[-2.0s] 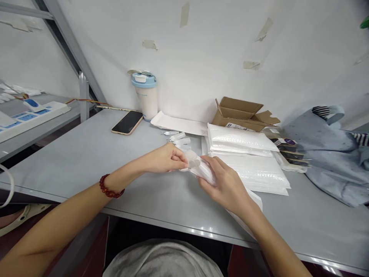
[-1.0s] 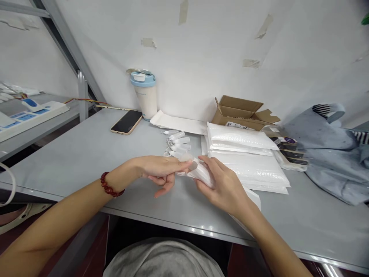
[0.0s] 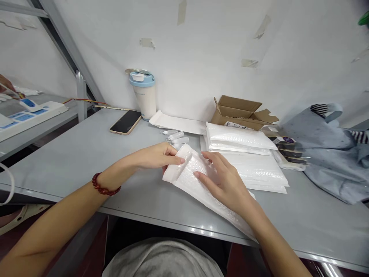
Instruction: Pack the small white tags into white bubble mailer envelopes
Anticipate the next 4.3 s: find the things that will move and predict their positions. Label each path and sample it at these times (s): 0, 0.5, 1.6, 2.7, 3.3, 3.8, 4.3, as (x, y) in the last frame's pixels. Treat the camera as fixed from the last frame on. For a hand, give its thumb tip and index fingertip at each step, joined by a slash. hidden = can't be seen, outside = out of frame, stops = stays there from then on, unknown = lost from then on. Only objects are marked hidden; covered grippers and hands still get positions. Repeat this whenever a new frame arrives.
white bubble mailer: (209, 192) (210, 194) (216, 197) (233, 208) (252, 157) (254, 163) (253, 163)
left hand: (186, 162)/(172, 169) (190, 162)/(170, 166) (200, 172)/(185, 182) (197, 172)/(202, 176) (230, 156)/(222, 162) (227, 161)/(219, 167) (224, 159)/(220, 169)
right hand: (198, 173)/(200, 155) (196, 170)/(202, 151) (203, 165)/(206, 152) (210, 168)/(201, 168) (194, 247)/(180, 232) (197, 252)/(179, 223) (197, 253)/(178, 223)

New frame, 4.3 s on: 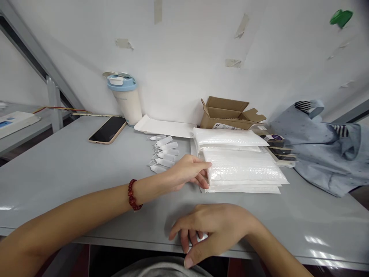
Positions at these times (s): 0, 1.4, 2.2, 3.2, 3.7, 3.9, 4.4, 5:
white bubble mailer: (165, 128) (173, 129) (174, 128) (189, 145) (192, 148) (175, 189) (185, 213) (195, 223)
left hand: (214, 164)/(210, 176) (164, 135)/(166, 132) (168, 134)/(168, 137) (179, 168)/(185, 170) (148, 135)/(151, 140) (147, 147)/(149, 152) (166, 168)/(163, 168) (163, 177)/(158, 179)
right hand: outside/(167, 243) outside/(167, 242) outside/(167, 244) (217, 155)/(211, 146) (252, 149)/(267, 131) (228, 165)/(232, 136) (162, 227)/(177, 165) (177, 205)/(176, 170)

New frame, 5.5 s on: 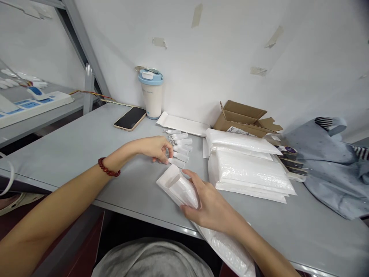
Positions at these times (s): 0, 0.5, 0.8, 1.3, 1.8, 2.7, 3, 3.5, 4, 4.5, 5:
white bubble mailer: (206, 218) (207, 216) (210, 215) (209, 213) (210, 214) (210, 212) stops
small white tag with ring: (176, 162) (181, 155) (174, 150) hidden hidden hidden hidden hidden hidden hidden hidden
small white tag with ring: (182, 157) hidden hidden hidden (177, 156) (181, 167) hidden hidden hidden hidden hidden
left hand: (168, 164)/(170, 161) (169, 154)/(169, 155) (165, 141)/(164, 143) (179, 170)/(184, 175) (173, 159)/(173, 157) (179, 167)/(176, 169) (181, 172)/(174, 175) (180, 172)/(170, 177) (174, 160)/(175, 171) (174, 169)/(181, 178) (177, 154)/(181, 160)
right hand: (185, 207)/(181, 172) (187, 203)/(184, 170) (190, 195)/(189, 164) (189, 192)/(191, 163) (190, 191)/(191, 163) (190, 189)/(192, 161) (190, 190)/(192, 161) (190, 190)/(192, 162) (189, 187)/(195, 161) stops

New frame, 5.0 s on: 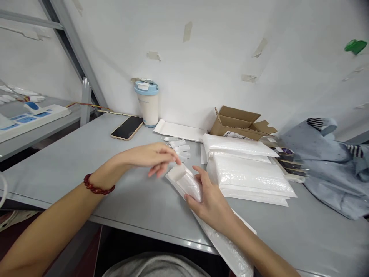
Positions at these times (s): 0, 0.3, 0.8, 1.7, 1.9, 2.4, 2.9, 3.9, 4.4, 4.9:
white bubble mailer: (210, 219) (210, 218) (209, 218) (206, 215) (203, 212) (201, 215) (227, 236) (284, 275) (278, 276) (238, 184)
small white tag with ring: hidden hidden hidden (176, 143) (160, 128) (163, 174) (156, 162) (167, 171) (167, 173) (185, 181)
left hand: (174, 161)/(179, 167) (169, 149)/(167, 151) (174, 151)/(165, 156) (169, 141)/(166, 145) (156, 128)/(149, 132) (153, 162)/(150, 166) (145, 145)/(137, 148) (156, 154)/(149, 158) (156, 154)/(148, 158) (174, 173)/(168, 178)
right hand: (189, 194)/(192, 167) (189, 194)/(192, 167) (189, 194)/(192, 167) (189, 198)/(191, 168) (195, 206)/(199, 182) (184, 193)/(184, 174) (222, 183)/(220, 199) (257, 222)/(251, 244) (262, 232)/(260, 257) (245, 164)/(237, 175)

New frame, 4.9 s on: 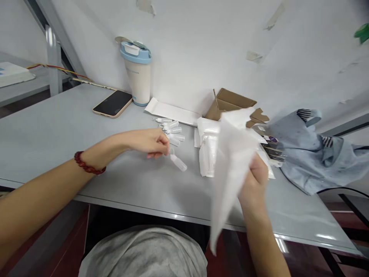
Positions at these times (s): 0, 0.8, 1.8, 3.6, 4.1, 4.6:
white bubble mailer: (231, 165) (203, 147) (204, 154) (217, 198) (216, 171) (200, 174)
small white tag with ring: (178, 162) hidden hidden hidden (180, 160) (165, 157)
left hand: (168, 154)/(161, 159) (198, 189)/(208, 166) (203, 175)/(196, 176) (193, 168)/(202, 163) (175, 150)/(176, 144) (154, 152)/(153, 157)
right hand: (240, 147)/(231, 157) (211, 152)/(206, 151) (201, 158)/(200, 155) (201, 177)/(192, 162) (220, 168)/(207, 151) (214, 159)/(204, 166)

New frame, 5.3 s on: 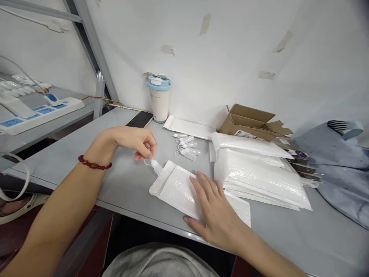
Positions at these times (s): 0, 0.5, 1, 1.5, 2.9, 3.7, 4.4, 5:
white bubble mailer: (197, 199) (204, 194) (208, 198) (206, 205) (265, 252) (267, 166) (274, 166) (274, 166)
left hand: (150, 159)/(149, 162) (175, 173)/(176, 178) (185, 186)/(175, 184) (178, 172)/(169, 175) (196, 177)/(188, 184) (233, 154)/(225, 161) (175, 128)/(176, 127) (172, 119)/(178, 117)
right hand: (188, 218)/(189, 179) (197, 201)/(198, 172) (198, 199)/(196, 175) (187, 215)/(181, 190) (232, 183)/(233, 183) (274, 165)/(273, 158) (232, 171)/(230, 167) (222, 176)/(221, 173)

